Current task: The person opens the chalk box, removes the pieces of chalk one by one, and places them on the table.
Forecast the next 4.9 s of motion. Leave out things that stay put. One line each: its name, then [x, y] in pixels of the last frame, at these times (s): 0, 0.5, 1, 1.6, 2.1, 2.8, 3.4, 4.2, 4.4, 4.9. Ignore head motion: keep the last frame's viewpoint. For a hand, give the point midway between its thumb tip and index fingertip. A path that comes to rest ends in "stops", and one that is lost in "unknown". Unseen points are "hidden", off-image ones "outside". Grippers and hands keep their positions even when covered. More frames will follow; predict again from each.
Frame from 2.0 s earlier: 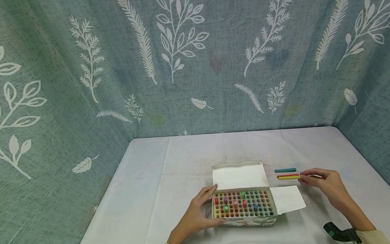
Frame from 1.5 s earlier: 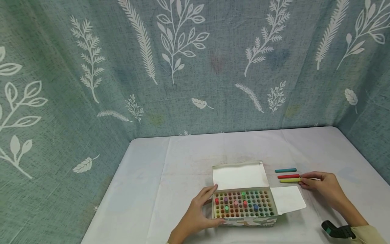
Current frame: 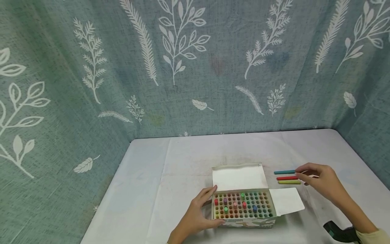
dark blue chalk stick: [255, 208] [255, 208] [255, 208] [255, 208] [256, 209] [256, 209] [257, 206] [266, 200] [269, 198] [280, 187]
right hand: [287, 173] [276, 177] [264, 190] [248, 208] [245, 211] [246, 211] [248, 209] [262, 196] [267, 192] [281, 182]

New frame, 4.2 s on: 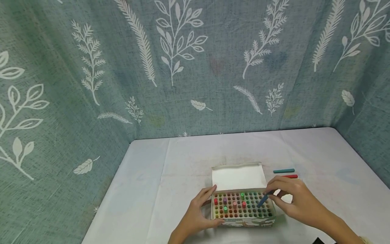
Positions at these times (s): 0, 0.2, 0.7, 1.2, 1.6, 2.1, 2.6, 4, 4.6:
dark blue chalk stick: [263, 199] [266, 197] [277, 186] [285, 181] [288, 180] [290, 182] [291, 184] stops
open cardboard chalk box: [243, 204] [243, 204] [243, 204] [243, 204] [243, 204] [243, 204] [242, 204] [234, 203] [233, 204]
right hand: [259, 195] [265, 192] [279, 181] [288, 175] [291, 175] [293, 178] [292, 180] [287, 179] [273, 178]

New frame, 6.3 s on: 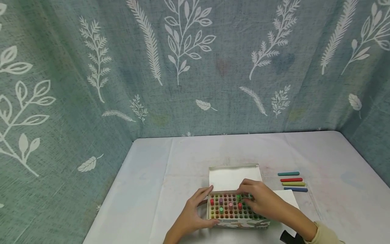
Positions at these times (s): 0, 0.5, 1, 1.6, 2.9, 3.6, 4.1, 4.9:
light green chalk stick: [239, 197] [240, 198] [240, 196] [243, 193] [270, 181] [285, 180] [294, 180] [303, 183]
right hand: [231, 198] [228, 197] [229, 197] [231, 190] [268, 177] [284, 176] [295, 174] [307, 177]

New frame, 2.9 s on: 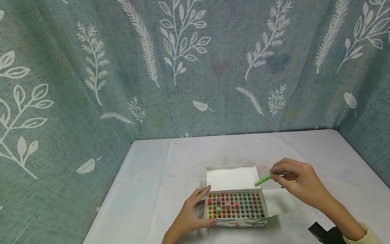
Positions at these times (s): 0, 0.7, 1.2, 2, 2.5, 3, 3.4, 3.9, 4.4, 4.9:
light green chalk stick: [264, 180] [279, 178] [288, 178] [298, 182] [301, 190] [298, 196] stops
right hand: [263, 176] [279, 174] [290, 173] [302, 175] [304, 185] [298, 192] [297, 194] [297, 194] [296, 186] [286, 180]

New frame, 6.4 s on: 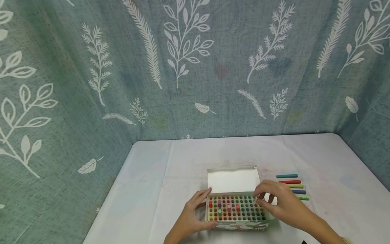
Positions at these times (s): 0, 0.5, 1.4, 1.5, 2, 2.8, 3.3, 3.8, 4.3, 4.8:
coral pink chalk stick: [238, 208] [238, 208] [237, 207] [238, 207] [238, 206] [242, 202] [252, 196] [264, 192] [274, 191] [282, 190]
right hand: [246, 200] [234, 206] [225, 212] [225, 212] [226, 211] [233, 202] [246, 197] [263, 193] [275, 189] [285, 187]

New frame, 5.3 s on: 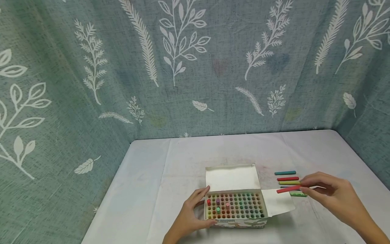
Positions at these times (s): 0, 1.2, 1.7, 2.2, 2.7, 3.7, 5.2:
coral pink chalk stick: [289, 189] [302, 189] [309, 182] [311, 176] [313, 173] [313, 172] hidden
right hand: [292, 186] [306, 186] [312, 179] [313, 174] [314, 172] [319, 170] [284, 164]

